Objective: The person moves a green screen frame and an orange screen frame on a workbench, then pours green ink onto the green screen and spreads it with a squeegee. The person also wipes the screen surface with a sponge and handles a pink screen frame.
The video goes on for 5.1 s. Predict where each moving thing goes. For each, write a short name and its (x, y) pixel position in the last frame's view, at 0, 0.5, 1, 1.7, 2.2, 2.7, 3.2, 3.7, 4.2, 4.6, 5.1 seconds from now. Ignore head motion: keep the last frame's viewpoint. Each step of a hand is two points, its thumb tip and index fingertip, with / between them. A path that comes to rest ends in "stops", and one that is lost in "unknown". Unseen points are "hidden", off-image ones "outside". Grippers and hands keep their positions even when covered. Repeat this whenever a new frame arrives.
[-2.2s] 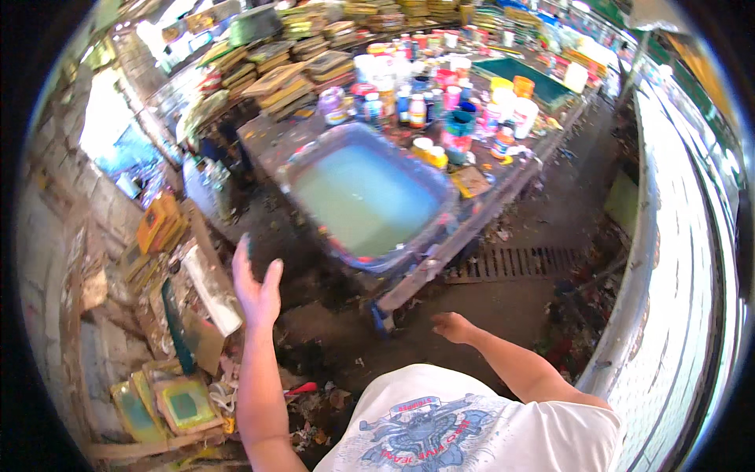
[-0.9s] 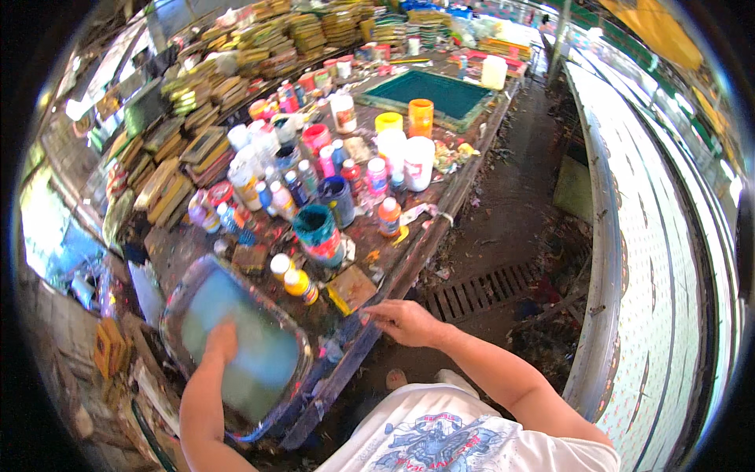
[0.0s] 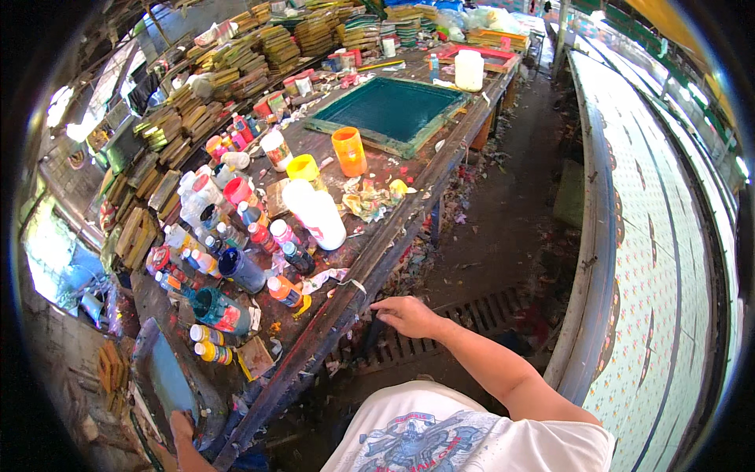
pink screen frame: (481, 58) (481, 58) (481, 58) (481, 58) (481, 58) (481, 58) (481, 58) (481, 58) (481, 58) (484, 55) (471, 34)
small green sponge: hidden hidden hidden hidden hidden hidden (479, 152) (511, 72) hidden hidden hidden
left hand: (178, 406)/(186, 411) (199, 419)/(192, 419) (261, 354)/(251, 353) (372, 249)/(362, 247) (420, 219)/(410, 219) (441, 222)/(432, 227) (483, 152)/(477, 155) (512, 73)/(504, 65) (523, 75)/(518, 70) (518, 76)/(512, 72) (514, 61)/(507, 55)
right hand: (382, 317)/(372, 305) (422, 283)/(413, 273) (429, 217)/(419, 208) (497, 161)/(491, 155) (531, 134)/(528, 129) (535, 116)/(532, 113) (522, 99)/(518, 98) (512, 76)/(508, 71) (515, 75)/(510, 74) (511, 63)/(509, 61) (497, 34)/(495, 29)

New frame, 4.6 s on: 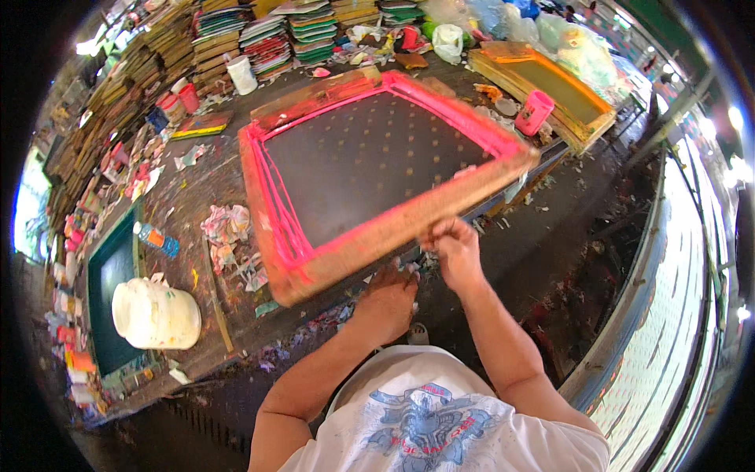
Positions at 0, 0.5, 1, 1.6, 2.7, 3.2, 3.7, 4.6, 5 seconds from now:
pink screen frame: (377, 165) (357, 81) (381, 174) (349, 164) stops
small green sponge: hidden hidden (403, 296) (319, 355) (193, 290) (144, 339) (115, 374) hidden hidden
left hand: (411, 303)/(412, 273) (402, 276)/(391, 241) (398, 302)/(400, 295) (321, 352)/(305, 335) (205, 306)/(195, 298) (130, 378)/(128, 383) (110, 365)/(113, 366) (135, 347)/(138, 349) (129, 379)/(118, 365)
right hand: (434, 239)/(433, 231) (417, 119)/(408, 96) (415, 262)/(413, 247) (369, 298)/(360, 300) (182, 326)/(167, 328) (153, 326)/(145, 327) (118, 357)/(111, 359) (142, 377)/(135, 379) (140, 387)/(130, 383)

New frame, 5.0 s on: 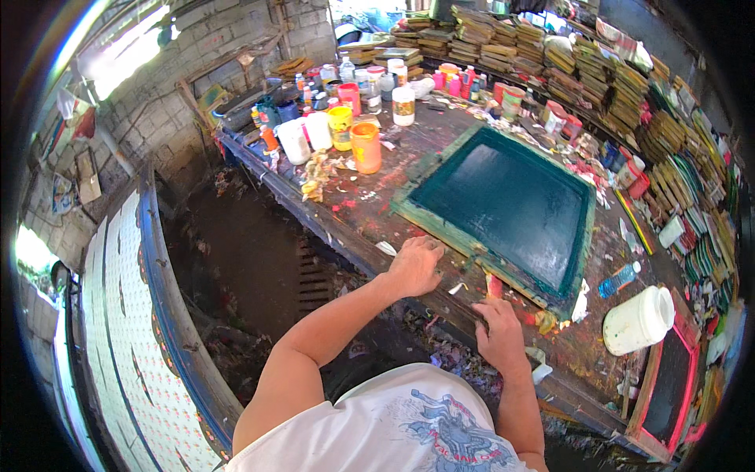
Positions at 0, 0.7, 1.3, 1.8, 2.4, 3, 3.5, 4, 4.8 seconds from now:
small green sponge: hidden (293, 216) (253, 201) (226, 176) (227, 141) hidden hidden hidden hidden
left hand: (437, 276)/(442, 249) (290, 221)/(289, 217) (255, 201)/(251, 202) (228, 176)/(225, 176) (228, 142)/(226, 140) (232, 116)/(235, 113) (246, 126)/(254, 124) (277, 122)/(282, 122) (251, 126)/(255, 128)
right hand: (481, 325)/(478, 308) (335, 241)/(327, 228) (287, 205)/(280, 196) (245, 180)/(241, 176) (236, 140)/(233, 133) (237, 123)/(236, 115) (256, 127)/(261, 127) (262, 130)/(267, 131) (254, 131)/(257, 134)

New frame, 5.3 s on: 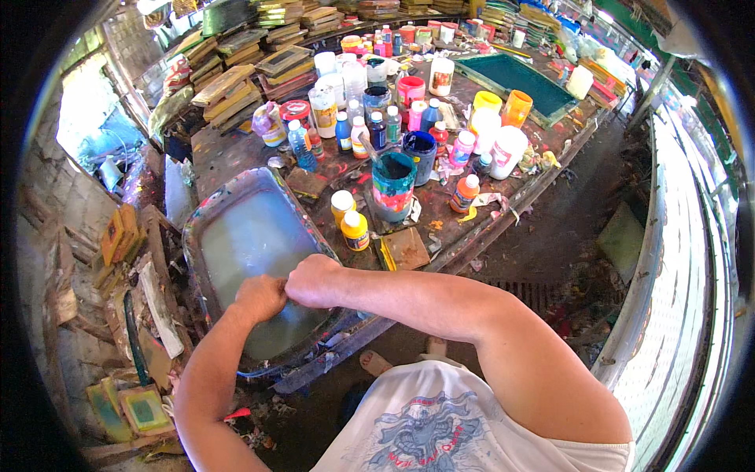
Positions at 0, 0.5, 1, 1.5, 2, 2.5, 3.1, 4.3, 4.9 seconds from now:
small green sponge: hidden (291, 291) (394, 223) (521, 176) hidden hidden hidden (606, 110) (614, 110)
orange plastic jar: (516, 110) (516, 110) (516, 110) (516, 110) (517, 110) (494, 102) (460, 107) (547, 96) (547, 96)
left hand: (285, 291)/(278, 292) (295, 300)/(288, 299) (388, 231)/(388, 225) (524, 184)/(519, 159) (531, 136)/(504, 120) (495, 111)/(479, 106) (467, 111)/(455, 114) (609, 113)/(610, 112) (617, 114)/(616, 112)
right hand: (308, 297)/(311, 294) (332, 298)/(316, 296) (467, 250)/(452, 236) (581, 252)/(581, 236) (610, 253)/(611, 242) (618, 232)/(618, 224) (610, 175)/(609, 167) (634, 158)/(633, 154) (631, 126)/(629, 122)

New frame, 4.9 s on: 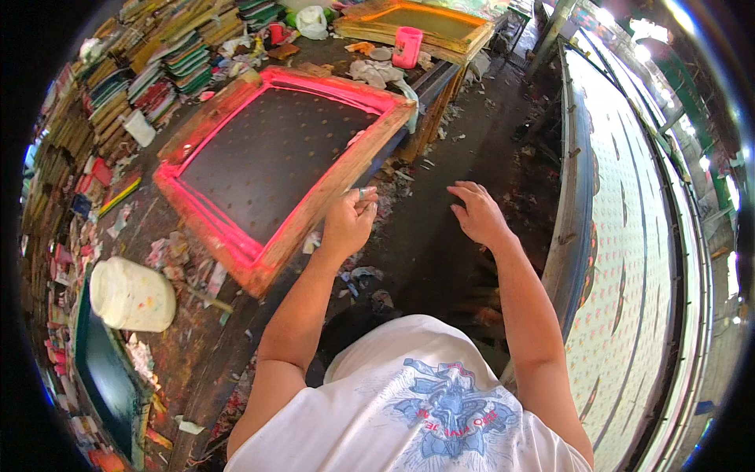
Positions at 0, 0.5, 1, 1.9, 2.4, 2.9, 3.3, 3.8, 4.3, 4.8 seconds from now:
pink screen frame: (277, 159) (277, 159) (277, 159) (277, 159) (291, 153) (274, 150) (262, 119) (207, 80) (277, 117) (276, 160)
small green sponge: (362, 195) (409, 159) hidden hidden hidden hidden hidden (291, 33) hidden hidden
left hand: (374, 208)/(374, 194) (416, 164)/(408, 148) (417, 150)/(405, 153) (383, 153)/(358, 133) (382, 158)/(363, 145) (375, 170)/(359, 173) (339, 91)/(320, 113) (267, 1)/(269, 29) (371, 97)/(341, 130) (382, 181)/(375, 196)
right hand: (457, 208)/(453, 190) (425, 115)/(414, 103) (384, 82)/(371, 76) (351, 69)/(340, 65) (316, 60)/(309, 57) (304, 67)/(301, 62) (291, 72)/(288, 68) (288, 76)/(284, 72) (289, 75)/(282, 72) (276, 78)/(273, 70)

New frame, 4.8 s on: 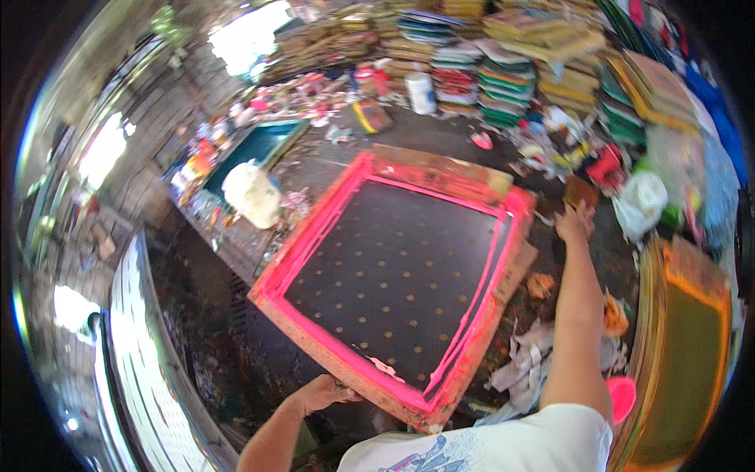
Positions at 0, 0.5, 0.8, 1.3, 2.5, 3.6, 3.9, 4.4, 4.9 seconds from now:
orange squeegee: (579, 194) (575, 174) (573, 107) (315, 45) (163, 160) (157, 178) (161, 171) (175, 169) (182, 172)
left hand: (351, 390)/(357, 383) (315, 371)/(302, 372) (294, 349)/(284, 351) (236, 327)/(235, 325) (176, 260)/(179, 263) (159, 219)/(159, 216) (159, 205)/(160, 201) (164, 178)/(163, 170) (182, 176)/(187, 167)
right hand: (560, 215)/(572, 202) (574, 176)/(594, 164) (573, 107)/(601, 100) (290, 46)/(307, 21) (161, 156)/(161, 149) (160, 173)/(159, 169) (162, 167)/(163, 162) (178, 169)/(179, 164) (189, 175)/(192, 174)

